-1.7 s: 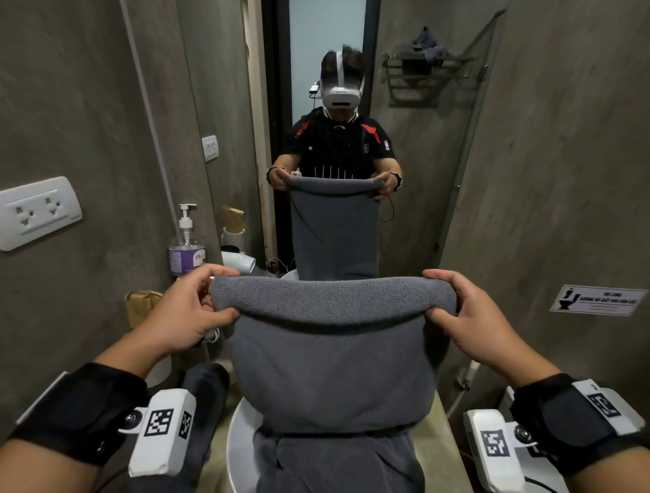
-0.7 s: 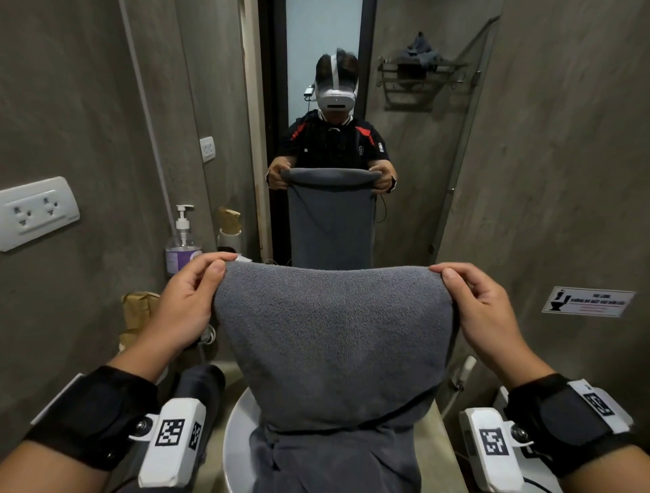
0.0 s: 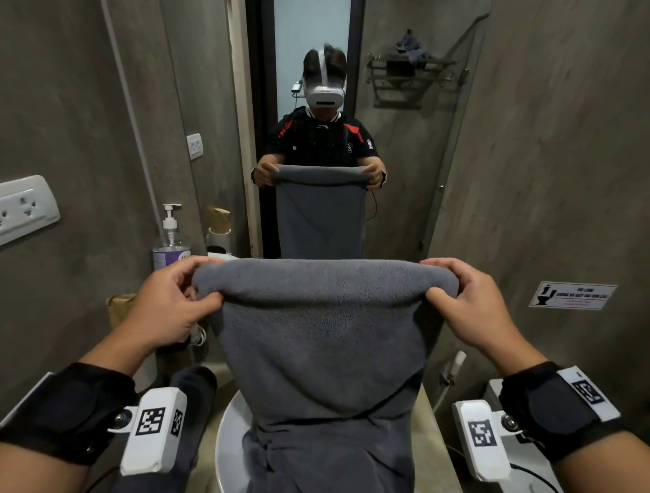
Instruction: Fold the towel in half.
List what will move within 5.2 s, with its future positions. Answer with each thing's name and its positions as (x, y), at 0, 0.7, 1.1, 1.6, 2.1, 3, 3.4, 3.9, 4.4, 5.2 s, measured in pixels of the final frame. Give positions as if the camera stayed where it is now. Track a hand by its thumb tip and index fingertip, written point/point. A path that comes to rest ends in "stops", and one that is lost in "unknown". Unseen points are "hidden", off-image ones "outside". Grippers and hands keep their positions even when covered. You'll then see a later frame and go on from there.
gray towel: (325, 341) (325, 333) (322, 345) (325, 352) (329, 316) (339, 270) (335, 344) (346, 348) (353, 347) (356, 364)
left hand: (222, 301)/(227, 265) (206, 240)/(212, 212) (205, 255)/(213, 236) (217, 306)/(223, 258) (210, 211)/(216, 195) (236, 204)/(219, 136) (233, 290)/(238, 241) (229, 265)/(236, 253) (238, 243)/(237, 224) (247, 300)/(235, 246)
right hand: (429, 293)/(420, 267) (441, 244)/(429, 229) (414, 289)/(415, 253) (424, 301)/(413, 263) (439, 214)/(440, 189) (438, 211)/(445, 149) (431, 295)/(424, 252) (447, 276)/(441, 268) (453, 260)/(445, 242) (463, 309)/(451, 267)

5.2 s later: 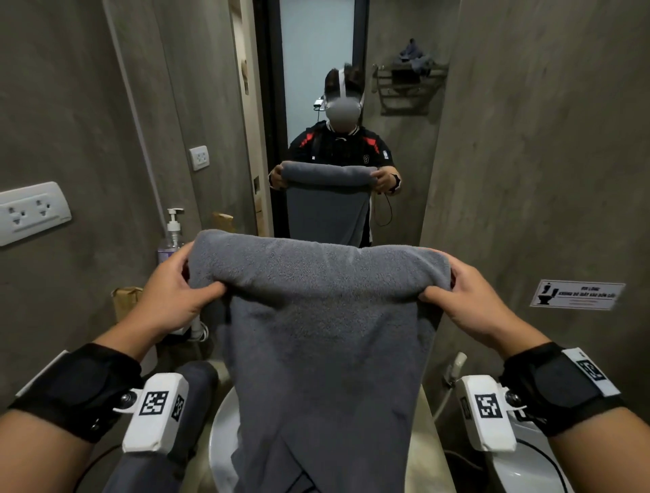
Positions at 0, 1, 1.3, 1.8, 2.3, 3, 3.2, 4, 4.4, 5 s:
gray towel: (321, 346) (324, 222) (324, 289) (320, 339) (316, 302) (318, 291) (319, 305) (312, 242) (315, 228) (315, 304)
left hand: (225, 287)/(214, 238) (216, 133)/(202, 106) (232, 215)/(223, 201) (224, 280)/(219, 253) (195, 190)/(194, 190) (239, 236)/(215, 189) (231, 245)/(212, 200) (195, 127)/(202, 139) (220, 155)/(205, 134) (217, 252)/(207, 221)
right hand: (425, 295)/(411, 255) (448, 93)/(436, 93) (411, 236)/(415, 192) (416, 291)/(407, 254) (420, 209)/(416, 205) (415, 215)/(415, 189) (419, 258)/(414, 206) (430, 142)/(430, 129) (437, 95)/(426, 93) (418, 267)/(404, 208)

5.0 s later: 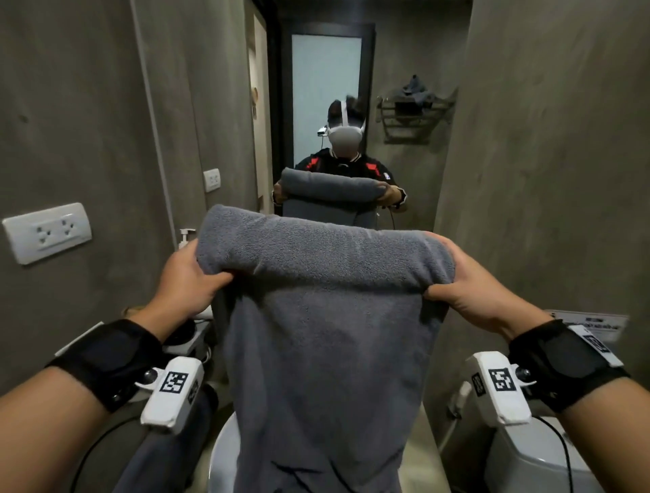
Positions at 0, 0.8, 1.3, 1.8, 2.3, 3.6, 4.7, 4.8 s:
gray towel: (327, 330) (324, 316) (323, 315) (324, 326) (327, 310) (339, 322) (307, 285) (308, 281)
left hand: (232, 275)/(225, 245) (214, 196)/(222, 208) (244, 257)/(226, 233) (230, 268)/(229, 247) (235, 219)/(238, 226) (249, 279)/(241, 252) (221, 227)/(219, 218) (221, 229)/(219, 220)
right hand: (429, 296)/(415, 238) (443, 208)/(441, 198) (417, 267)/(420, 225) (432, 283)/(426, 254) (439, 215)/(440, 213) (446, 257)/(440, 261) (409, 279)/(414, 233) (412, 279)/(416, 234)

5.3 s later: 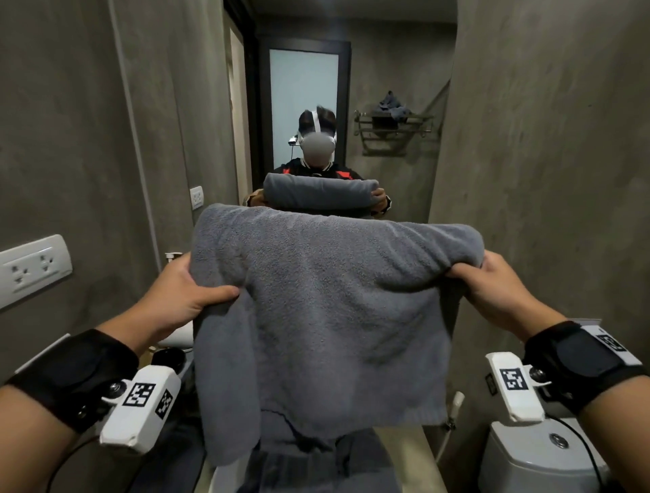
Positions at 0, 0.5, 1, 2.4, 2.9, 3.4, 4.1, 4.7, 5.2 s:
gray towel: (327, 310) (326, 303) (320, 298) (332, 308) (339, 301) (346, 306) (325, 327) (299, 374) (301, 447)
left hand: (237, 290)/(230, 260) (234, 276)/(230, 257) (229, 269)/(228, 255) (246, 304)/(240, 279) (244, 279)/(240, 277) (233, 294)/(239, 290) (232, 297)/(237, 289) (273, 326)/(266, 304) (284, 438)/(293, 414)
right hand: (447, 271)/(441, 260) (435, 252)/(429, 252) (421, 253)/(413, 246) (434, 311)/(423, 279) (438, 283)/(431, 280) (450, 284)/(440, 268) (420, 370)/(411, 346) outside/(370, 458) (327, 479)/(313, 425)

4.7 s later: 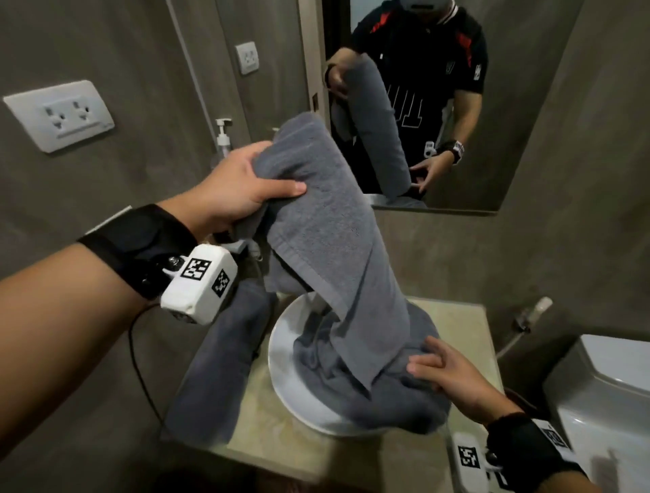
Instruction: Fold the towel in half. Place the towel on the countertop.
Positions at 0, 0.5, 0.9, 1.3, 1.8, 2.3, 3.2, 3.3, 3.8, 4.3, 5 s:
gray towel: (335, 244) (335, 311) (329, 282) (292, 257) (205, 310) (205, 318) (204, 327) (213, 328) stops
gray towel: (376, 391) (376, 391) (376, 391) (376, 391) (376, 391) (376, 391) (376, 391) (376, 391) (376, 391) (366, 356) (371, 358)
left hand: (301, 185)/(294, 159) (318, 303)/(329, 284) (318, 250)/(322, 218) (281, 330)/(266, 274) (206, 378)/(179, 331) (209, 383)/(182, 351) (208, 381)/(207, 348) (209, 376)/(206, 346) (242, 359)/(243, 343) (342, 385)/(343, 357) (352, 368)/(352, 346)
right hand: (407, 368)/(415, 339) (364, 346)/(357, 299) (333, 308)/(338, 302) (315, 241)/(320, 252) (232, 286)/(242, 301) (240, 305)/(245, 297) (231, 318)/(230, 314) (231, 325)/(226, 310) (333, 361)/(323, 342) (386, 355)/(388, 358) (395, 375)/(398, 367)

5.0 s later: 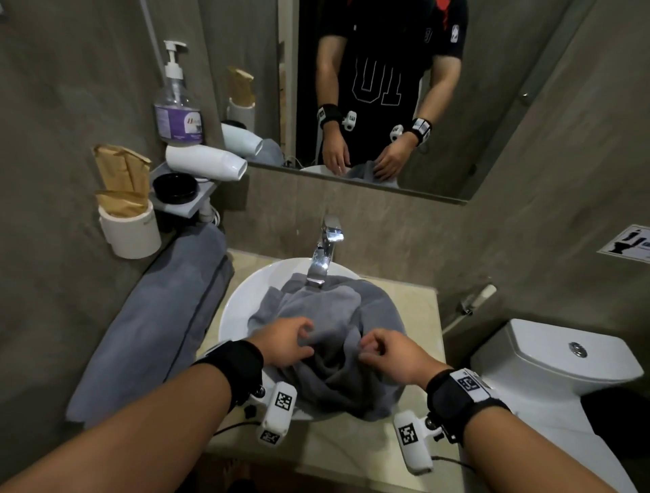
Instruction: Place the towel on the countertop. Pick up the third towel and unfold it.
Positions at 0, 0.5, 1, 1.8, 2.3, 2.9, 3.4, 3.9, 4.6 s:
gray towel: (333, 341) (319, 338) (338, 344) (342, 385) (332, 326) (339, 358) (333, 357) (337, 340) (320, 309)
left hand: (314, 351)/(315, 327) (297, 330)/(297, 311) (319, 329)/(347, 292) (353, 320)/(355, 319) (286, 258)/(299, 231) (308, 255)/(310, 250) (282, 294)/(275, 291) (303, 186)/(299, 191) (258, 151)/(262, 154)
right hand: (360, 360)/(363, 352) (340, 322)/(339, 320) (351, 358)/(346, 348) (365, 342)/(361, 295) (375, 186)/(391, 192) (356, 291)/(363, 243) (345, 261)/(361, 262) (339, 242)/(366, 241) (370, 294)/(376, 295)

